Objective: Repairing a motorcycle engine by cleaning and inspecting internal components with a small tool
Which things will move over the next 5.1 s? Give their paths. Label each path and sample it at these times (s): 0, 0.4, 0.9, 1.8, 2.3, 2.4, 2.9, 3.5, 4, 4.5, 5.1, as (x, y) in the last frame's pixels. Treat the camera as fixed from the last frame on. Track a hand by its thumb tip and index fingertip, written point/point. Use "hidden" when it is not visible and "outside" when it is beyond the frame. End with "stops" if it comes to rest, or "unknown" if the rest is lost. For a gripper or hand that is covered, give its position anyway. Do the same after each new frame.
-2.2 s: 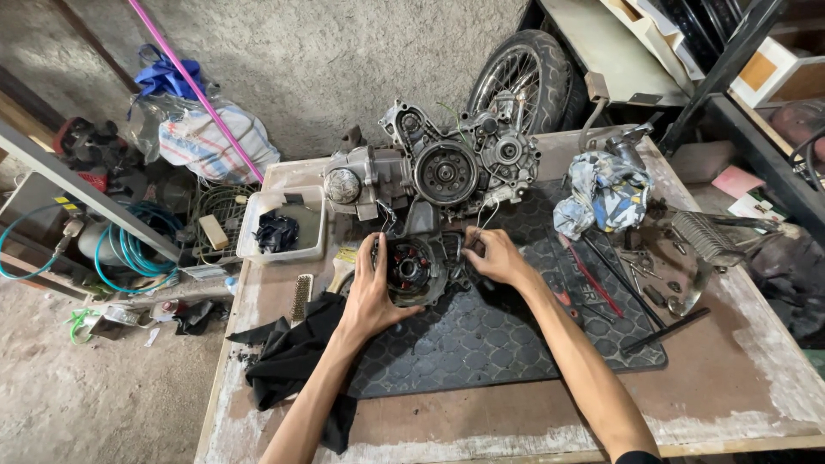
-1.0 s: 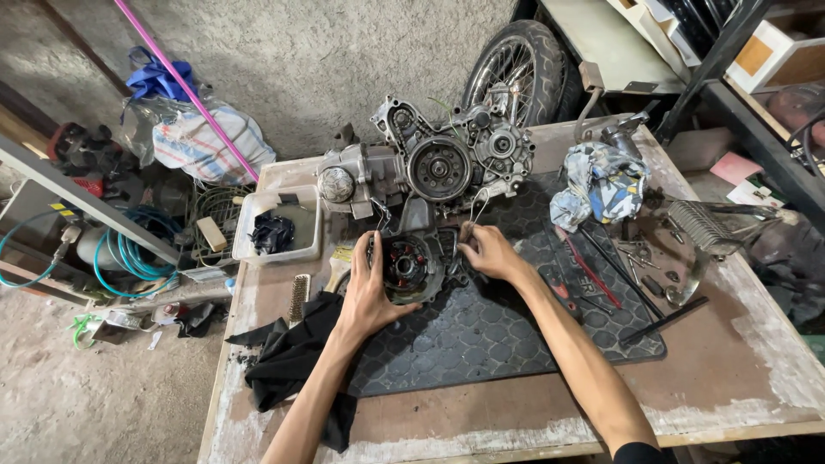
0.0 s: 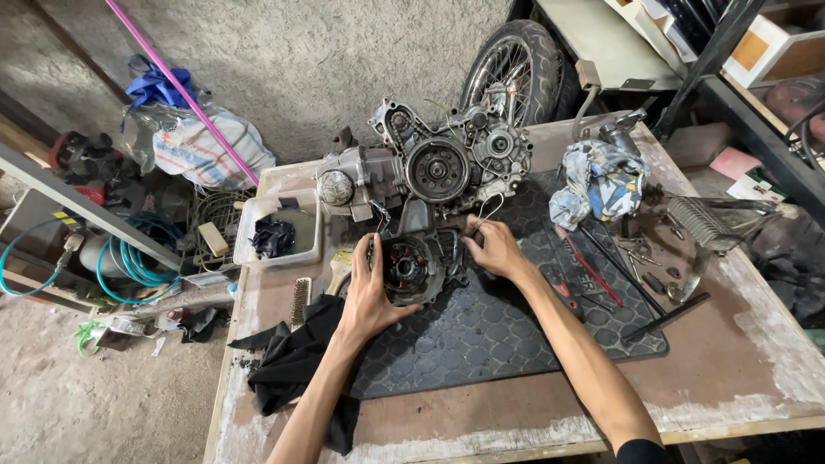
small scraper tool with wire loop handle: (478, 222) (476, 225) (494, 210) (480, 221) (489, 218) (484, 219) (489, 218) (491, 228) (488, 236) (492, 231) (492, 220)
right hand: (461, 240)/(467, 238) (462, 252)/(465, 244) (479, 220)/(475, 216) (466, 234)/(466, 237) (472, 230)/(471, 228) (471, 236)/(469, 235) (475, 231)/(475, 231) (472, 241)/(472, 240) (471, 248)/(470, 248) (477, 239)/(475, 242) (474, 227)/(476, 229)

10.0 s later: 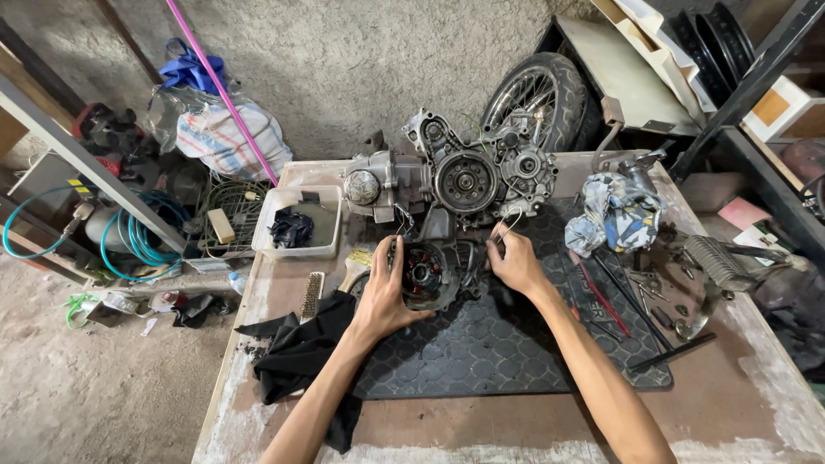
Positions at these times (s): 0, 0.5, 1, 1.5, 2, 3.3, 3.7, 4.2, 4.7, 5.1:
small scraper tool with wire loop handle: (500, 232) (502, 233) (498, 231) (498, 234) (499, 235) (508, 239) (505, 249) (506, 238) stops
right hand: (486, 245)/(488, 246) (489, 244)/(492, 243) (485, 242)/(487, 243) (483, 247)/(486, 248) (483, 250)/(486, 248) (489, 253)/(491, 251) (484, 264)/(486, 263) (489, 252)/(492, 253) (491, 250)/(493, 252) (486, 254)/(488, 257)

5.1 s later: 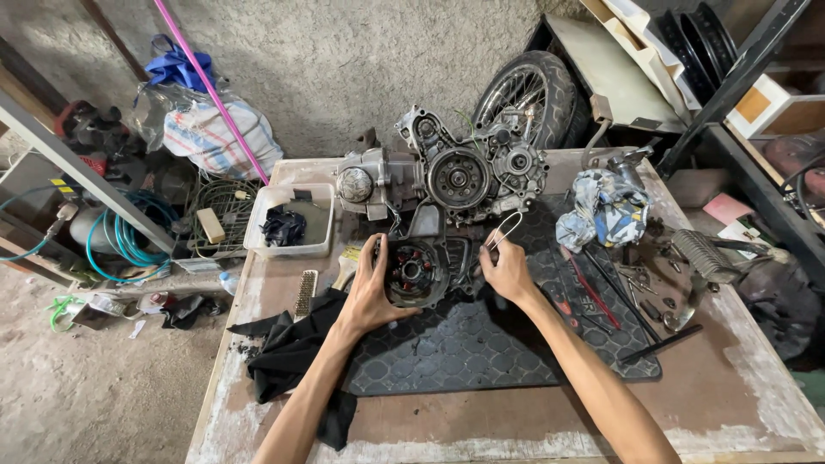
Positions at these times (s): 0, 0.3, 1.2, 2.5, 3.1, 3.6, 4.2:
metal engine side cover with stator coils: (425, 264) (423, 264) (418, 261) (415, 260) (412, 255) (410, 254) (416, 258)
small scraper tool with wire loop handle: (498, 236) (489, 241) (491, 248) (493, 240) (485, 240) stops
left hand: (416, 313)/(385, 235) (416, 312)/(382, 235) (412, 311)/(375, 233) (416, 305)/(366, 241) (411, 305)/(372, 239) (410, 304)/(374, 241) (412, 304)/(391, 249)

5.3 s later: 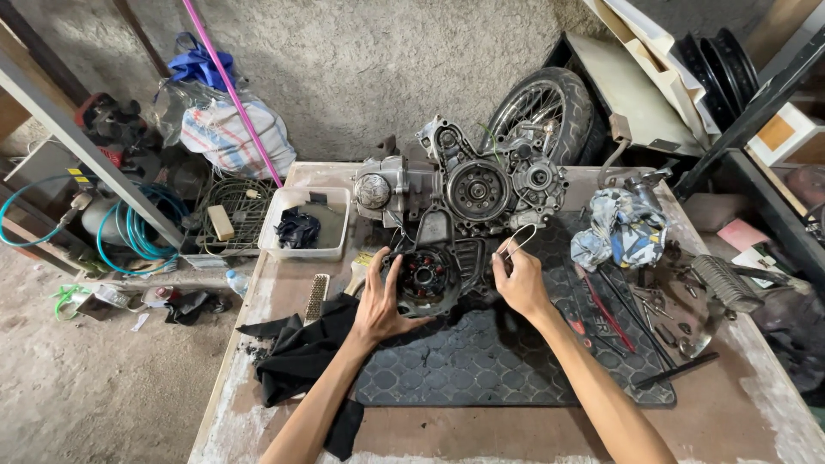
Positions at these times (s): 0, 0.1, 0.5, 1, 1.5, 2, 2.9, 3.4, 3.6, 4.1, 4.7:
small scraper tool with wire loop handle: (511, 247) (501, 255) (496, 253) (501, 255) (497, 254) (476, 253) (470, 245) stops
left hand: (430, 315)/(400, 254) (431, 314)/(396, 251) (424, 315)/(378, 247) (425, 315)/(380, 247) (425, 313)/(378, 244) (425, 311)/(380, 243) (427, 311)/(384, 241) stops
right hand: (496, 257)/(498, 257) (486, 265)/(489, 266) (482, 262)/(486, 263) (489, 262)/(491, 266) (484, 256)/(482, 261) (462, 258)/(461, 256) (461, 253)/(462, 256) (456, 255)/(459, 260) (458, 256)/(461, 261) (458, 250)/(463, 257) (457, 247)/(461, 251)

